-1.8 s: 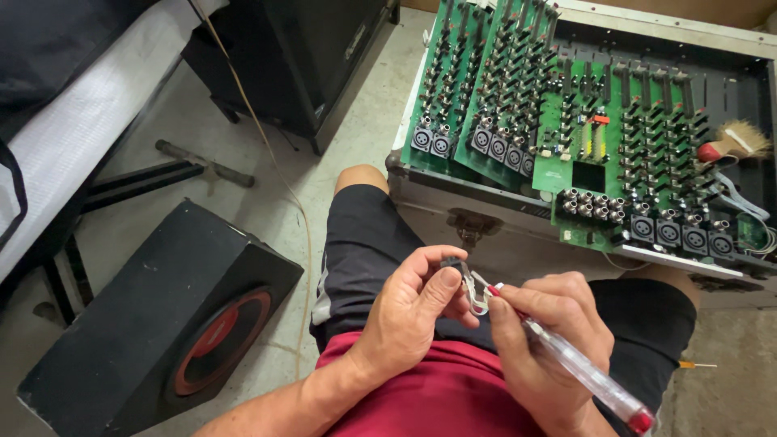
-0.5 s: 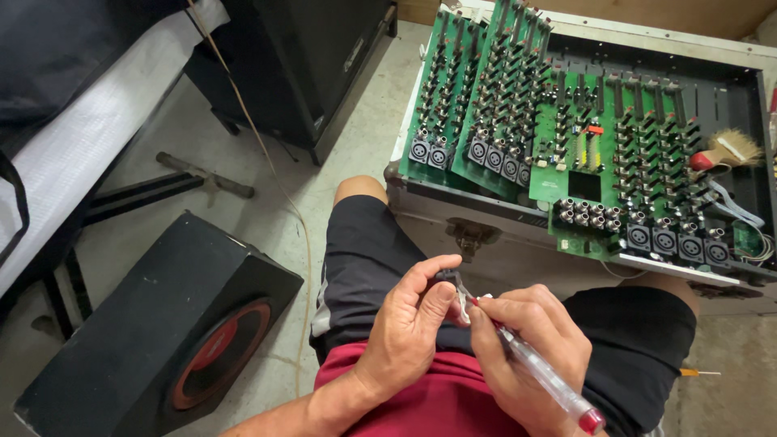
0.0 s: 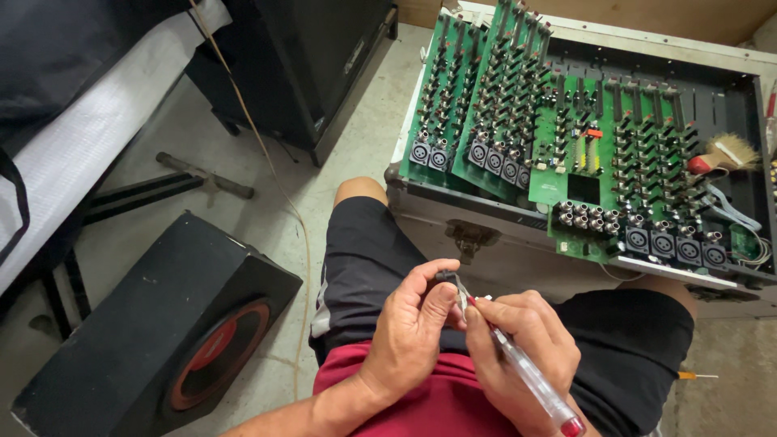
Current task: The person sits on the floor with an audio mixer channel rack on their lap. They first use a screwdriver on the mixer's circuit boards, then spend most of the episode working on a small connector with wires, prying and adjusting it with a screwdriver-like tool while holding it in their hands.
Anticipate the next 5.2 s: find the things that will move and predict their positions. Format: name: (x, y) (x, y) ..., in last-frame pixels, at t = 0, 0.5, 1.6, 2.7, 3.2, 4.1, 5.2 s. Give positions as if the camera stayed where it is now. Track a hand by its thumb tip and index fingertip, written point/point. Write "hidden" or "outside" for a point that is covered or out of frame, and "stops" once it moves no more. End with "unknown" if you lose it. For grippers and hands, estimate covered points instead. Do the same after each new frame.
clear-handled tester screwdriver with red cap: (518, 361) (532, 362) (530, 355) (545, 339) (532, 355) (549, 351) (537, 365)
left hand: (451, 290)/(459, 266) (453, 292)/(462, 267) (450, 289)/(460, 267) (447, 287)/(460, 265) (449, 288)/(459, 268) (448, 287)/(457, 259) (430, 277)/(458, 268)
right hand: (471, 306)/(485, 304) (475, 309)/(489, 310) (476, 303)/(486, 303) (485, 306)/(497, 301) (481, 307)/(488, 301) (493, 306)/(503, 301) (475, 319)/(482, 316)

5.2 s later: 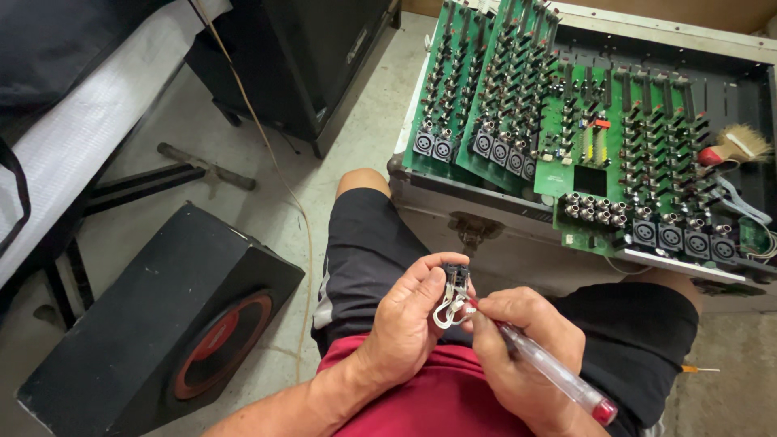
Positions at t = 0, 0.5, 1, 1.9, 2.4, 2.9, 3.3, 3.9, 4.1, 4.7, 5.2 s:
clear-handled tester screwdriver with red cap: (541, 358) (540, 356) (536, 357) (518, 362) (513, 360) (517, 362) (516, 357) (514, 350) (530, 346) (543, 345) (536, 349)
right hand: (479, 312)/(486, 309) (480, 309)/(488, 305) (480, 311)/(487, 307) (467, 305)/(482, 302) (465, 303)/(481, 302) (470, 304)/(483, 305) (467, 303)/(482, 302) (468, 297)/(480, 298) (477, 300)/(494, 295) (489, 299)/(500, 293) (481, 303)/(489, 297)

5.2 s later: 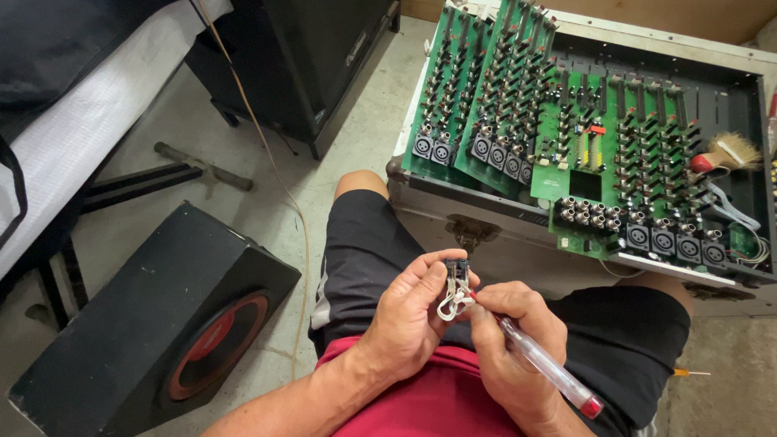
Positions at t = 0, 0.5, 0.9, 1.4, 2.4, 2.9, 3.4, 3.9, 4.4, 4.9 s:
clear-handled tester screwdriver with red cap: (532, 350) (529, 351) (515, 350) (518, 346) (549, 338) (539, 346) (546, 350) (542, 343) (531, 342) (521, 347)
left hand: (436, 265)/(459, 255) (439, 267)/(459, 256) (438, 269)/(456, 260) (436, 267)/(458, 260) (441, 267)/(463, 253) (439, 271)/(457, 253) (448, 274)/(457, 253) (438, 270)/(454, 250) (442, 269)/(453, 252) (446, 277)/(455, 257)
right hand: (478, 305)/(486, 298) (477, 304)/(482, 302) (468, 297)/(477, 297) (472, 300)/(477, 298) (499, 302)/(516, 296) (487, 308)/(501, 296) (489, 306)/(500, 298) (485, 301)/(496, 297) (480, 300)/(491, 294) (474, 295)/(485, 291)

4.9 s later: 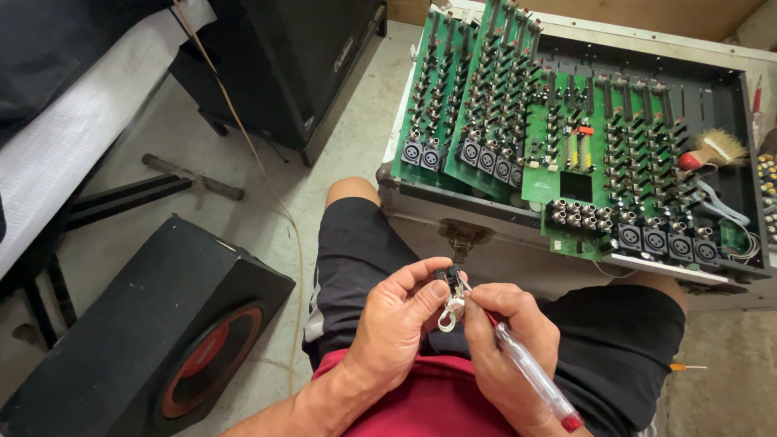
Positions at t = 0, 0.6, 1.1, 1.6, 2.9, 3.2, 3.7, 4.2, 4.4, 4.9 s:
clear-handled tester screwdriver with red cap: (517, 354) (513, 353) (518, 355) (510, 347) (511, 346) (545, 359) (551, 353) (545, 361) stops
right hand: (468, 303)/(479, 299) (467, 301)/(478, 299) (471, 302)/(482, 301) (463, 301)/(474, 297) (462, 303)/(472, 299) (485, 306)/(502, 298) (499, 310)/(512, 299) (489, 314)/(493, 302) (487, 313)/(497, 299) (483, 309)/(495, 302)

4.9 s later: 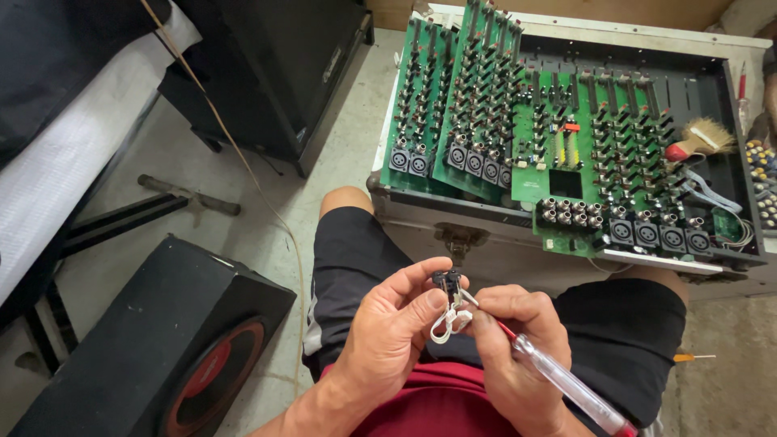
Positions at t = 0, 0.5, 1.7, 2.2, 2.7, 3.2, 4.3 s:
clear-handled tester screwdriver with red cap: (545, 365) (541, 366) (538, 353) (544, 344) (541, 351) (539, 351) (526, 354)

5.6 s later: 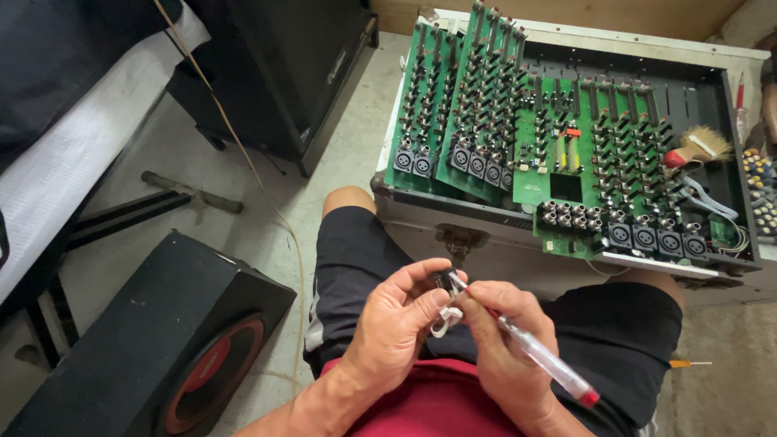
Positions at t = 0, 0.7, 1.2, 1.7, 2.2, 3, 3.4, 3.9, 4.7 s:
clear-handled tester screwdriver with red cap: (524, 341) (530, 349) (521, 350) (532, 341) (536, 346) (522, 358) (516, 356) stops
right hand: (465, 306)/(476, 296) (475, 312)/(482, 303) (469, 308)/(474, 302) (483, 308)/(486, 291) (472, 309)/(483, 304) (464, 311)/(473, 308) stops

